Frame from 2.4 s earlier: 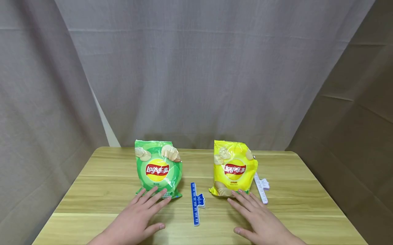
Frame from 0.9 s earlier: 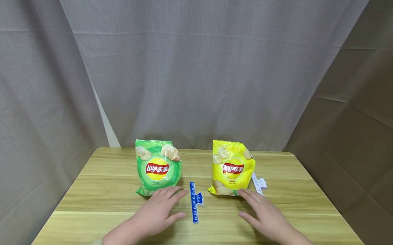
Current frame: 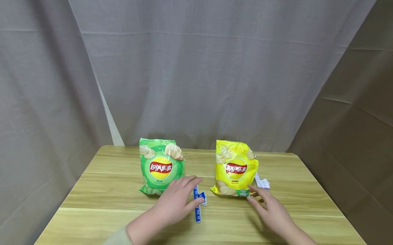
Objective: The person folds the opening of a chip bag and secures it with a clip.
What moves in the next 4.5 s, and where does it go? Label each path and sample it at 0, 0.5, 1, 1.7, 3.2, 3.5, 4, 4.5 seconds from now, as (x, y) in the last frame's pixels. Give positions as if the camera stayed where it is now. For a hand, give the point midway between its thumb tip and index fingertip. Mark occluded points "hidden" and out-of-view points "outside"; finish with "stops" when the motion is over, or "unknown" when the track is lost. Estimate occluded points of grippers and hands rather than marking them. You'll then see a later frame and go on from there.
left hand: (210, 187) (215, 180) (218, 171) (225, 161) (245, 145) stops
right hand: (253, 190) (255, 186) (260, 179) (262, 174) stops

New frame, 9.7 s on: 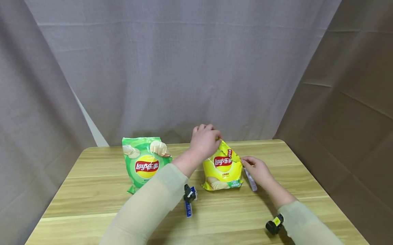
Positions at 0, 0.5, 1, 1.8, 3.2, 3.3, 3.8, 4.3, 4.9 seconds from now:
pale purple bag clip: (251, 178) (251, 178) (251, 178) (251, 178) (250, 173) (250, 174) (251, 173) (252, 166) (250, 161)
right hand: (247, 159) (250, 159) (256, 163) (262, 171) (259, 168) (259, 168) (259, 168) (262, 161) (261, 157)

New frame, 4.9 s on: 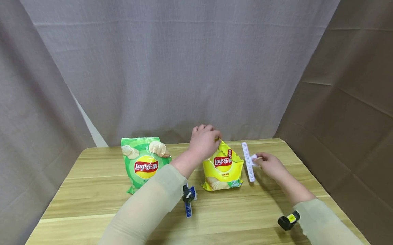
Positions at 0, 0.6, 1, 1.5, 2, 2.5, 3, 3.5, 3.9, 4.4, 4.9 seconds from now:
pale purple bag clip: (249, 161) (248, 157) (247, 155) (245, 154) (243, 155) (243, 156) (243, 157) (243, 158) (242, 159) (242, 160) (239, 159)
right hand: (260, 157) (259, 153) (258, 153) (257, 151) (255, 152) (253, 153) (252, 153) (251, 154) (251, 154) stops

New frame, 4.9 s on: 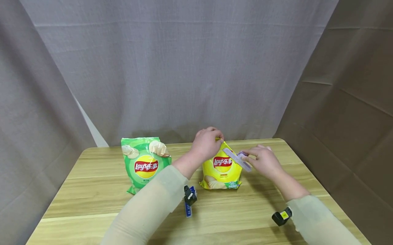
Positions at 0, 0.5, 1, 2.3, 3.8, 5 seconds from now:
pale purple bag clip: (238, 159) (236, 157) (234, 155) (233, 155) (234, 153) (232, 150)
left hand: (228, 139) (228, 139) (228, 139) (230, 141) (231, 140) (216, 138)
right hand: (248, 154) (246, 152) (244, 150) (243, 149) (243, 146) (241, 145)

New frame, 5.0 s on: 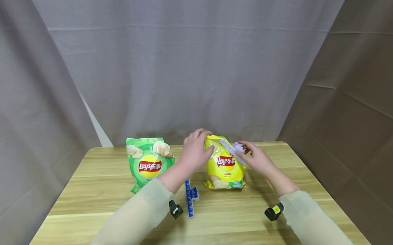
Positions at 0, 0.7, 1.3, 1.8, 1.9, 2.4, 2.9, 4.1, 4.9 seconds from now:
left hand: (219, 140) (213, 145) (200, 153) (183, 164) (179, 166) (170, 169) (164, 161) (166, 140) (163, 137)
right hand: (243, 147) (244, 146) (249, 144) (233, 158) (228, 162) (217, 170) (207, 172) (185, 167) (180, 166)

